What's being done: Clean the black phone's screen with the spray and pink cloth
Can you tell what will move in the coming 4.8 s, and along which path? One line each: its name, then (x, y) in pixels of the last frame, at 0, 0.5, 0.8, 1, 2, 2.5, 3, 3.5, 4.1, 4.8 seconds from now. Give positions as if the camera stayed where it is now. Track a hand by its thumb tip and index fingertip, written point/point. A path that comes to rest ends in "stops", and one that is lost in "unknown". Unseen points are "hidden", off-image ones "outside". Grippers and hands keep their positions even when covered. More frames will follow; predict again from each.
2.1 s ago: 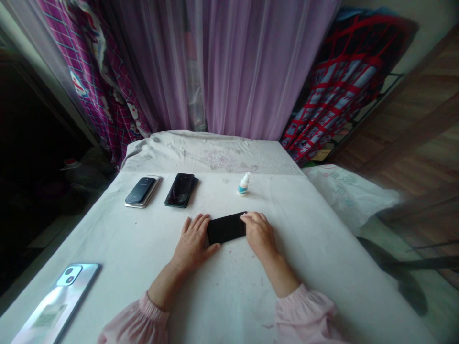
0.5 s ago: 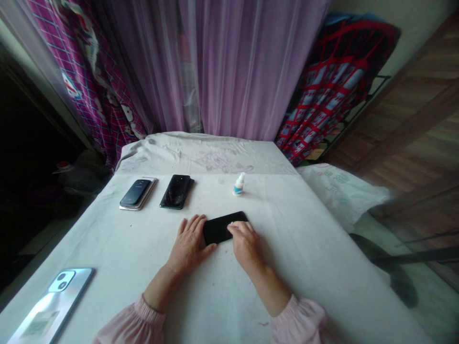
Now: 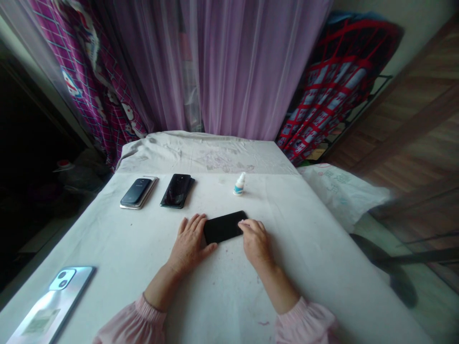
pink cloth: (242, 223) (246, 226) (229, 236) (240, 231) (232, 224) (235, 217) (242, 213) hidden hidden hidden
right hand: (245, 229)/(235, 226) (251, 232)/(240, 228) (233, 242)/(222, 238) (246, 237)/(234, 233) (236, 228)/(226, 226) (239, 221)/(229, 219) (246, 215)/(237, 213) (246, 214)/(237, 212) (240, 214)/(230, 215) (237, 217)/(229, 216)

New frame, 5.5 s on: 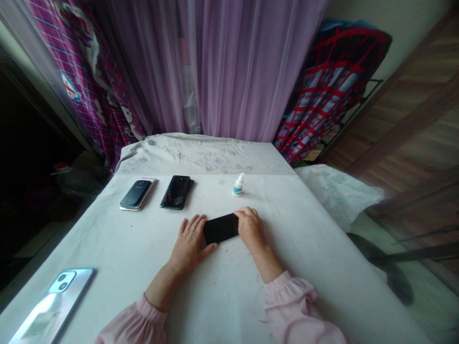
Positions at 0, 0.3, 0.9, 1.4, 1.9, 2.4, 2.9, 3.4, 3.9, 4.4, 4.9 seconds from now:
black smartphone: (225, 227) (221, 228) (223, 228) (224, 227) (225, 228) (225, 229) (226, 233) (231, 237) stops
pink cloth: hidden hidden (228, 219) (236, 220) (234, 216) (234, 217) (237, 223) (240, 240) (237, 223) (240, 229) (246, 238)
left hand: (215, 244)/(209, 221) (215, 244)/(209, 221) (214, 244)/(209, 221) (214, 244)/(209, 221) (214, 245)/(209, 221) (215, 245)/(210, 220) (224, 252)/(214, 220) (229, 252)/(220, 226) (231, 251)/(223, 225) stops
right hand: (240, 216)/(231, 215) (226, 221)/(219, 222) (233, 223)/(224, 220) (241, 220)/(234, 219) (237, 218)/(232, 217) (237, 218)/(232, 219) (240, 226)/(234, 225) (243, 242)/(237, 240) (239, 223)/(234, 224) (243, 231)/(237, 230) (250, 239)/(243, 237)

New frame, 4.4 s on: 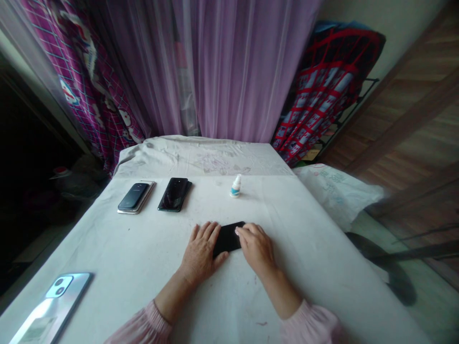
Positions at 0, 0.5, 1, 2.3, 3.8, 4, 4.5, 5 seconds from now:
pink cloth: (238, 230) (244, 239) (242, 221) (236, 224) (236, 235) (246, 229) (238, 239) (229, 246)
right hand: (241, 232)/(235, 231) (248, 240)/(241, 238) (243, 221)/(237, 222) (239, 226)/(232, 226) (240, 238)/(234, 236) (250, 233)/(243, 230) (243, 243)/(235, 241) (233, 250)/(226, 248)

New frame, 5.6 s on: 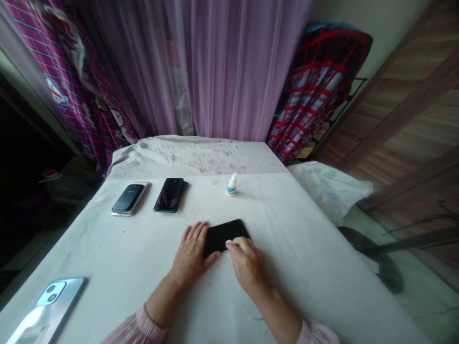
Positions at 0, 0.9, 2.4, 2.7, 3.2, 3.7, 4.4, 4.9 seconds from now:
pink cloth: (229, 243) (239, 236) (240, 218) (244, 226) (244, 223) hidden hidden hidden
right hand: (234, 247)/(227, 245) (242, 239)/(235, 237) (242, 219)/(236, 219) (246, 228)/(240, 226) (247, 225)/(241, 224) (234, 222)/(229, 226) (230, 223)/(225, 226) (240, 223)/(234, 225)

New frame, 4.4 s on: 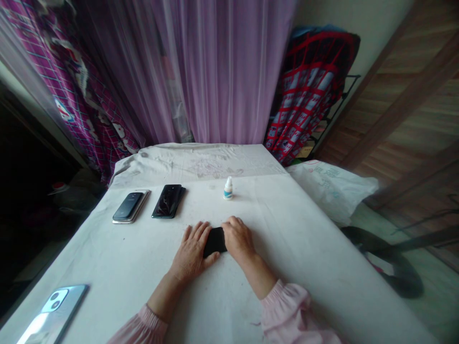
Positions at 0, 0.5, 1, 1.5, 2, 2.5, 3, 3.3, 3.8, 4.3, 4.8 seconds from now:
pink cloth: hidden hidden hidden hidden hidden (241, 225) (234, 231) (239, 227) (234, 239) (237, 232) (223, 247)
right hand: (227, 227)/(222, 230) (237, 226)/(231, 228) (241, 226)/(235, 228) (230, 229)/(224, 230) (230, 230)/(225, 230) (244, 230)/(238, 228) (238, 235)/(232, 235) (241, 229)/(236, 230) (237, 243)/(228, 241) (240, 236)/(232, 235) (228, 249)/(221, 249)

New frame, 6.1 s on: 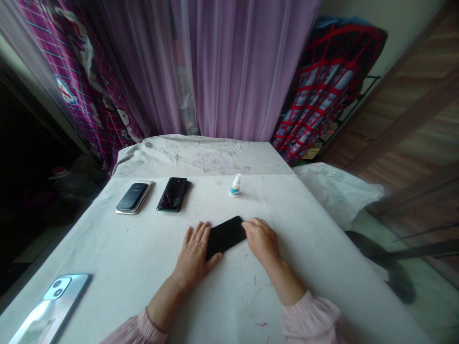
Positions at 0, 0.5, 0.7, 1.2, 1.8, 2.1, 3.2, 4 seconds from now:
pink cloth: (245, 224) (242, 219) (242, 218) (242, 218) (223, 228) (223, 231) (245, 228) (240, 243)
left hand: (220, 252)/(213, 226) (220, 254)/(214, 227) (221, 254)/(214, 228) (220, 254)/(215, 227) (211, 256)/(206, 229) (211, 256)/(206, 230) (211, 256)/(206, 229) (229, 243)/(226, 234)
right hand: (247, 226)/(241, 225) (245, 220)/(238, 221) (233, 223)/(228, 227) (244, 221)/(237, 222) (227, 230)/(220, 231) (228, 234)/(221, 234) (249, 229)/(245, 225) (241, 232)/(234, 231)

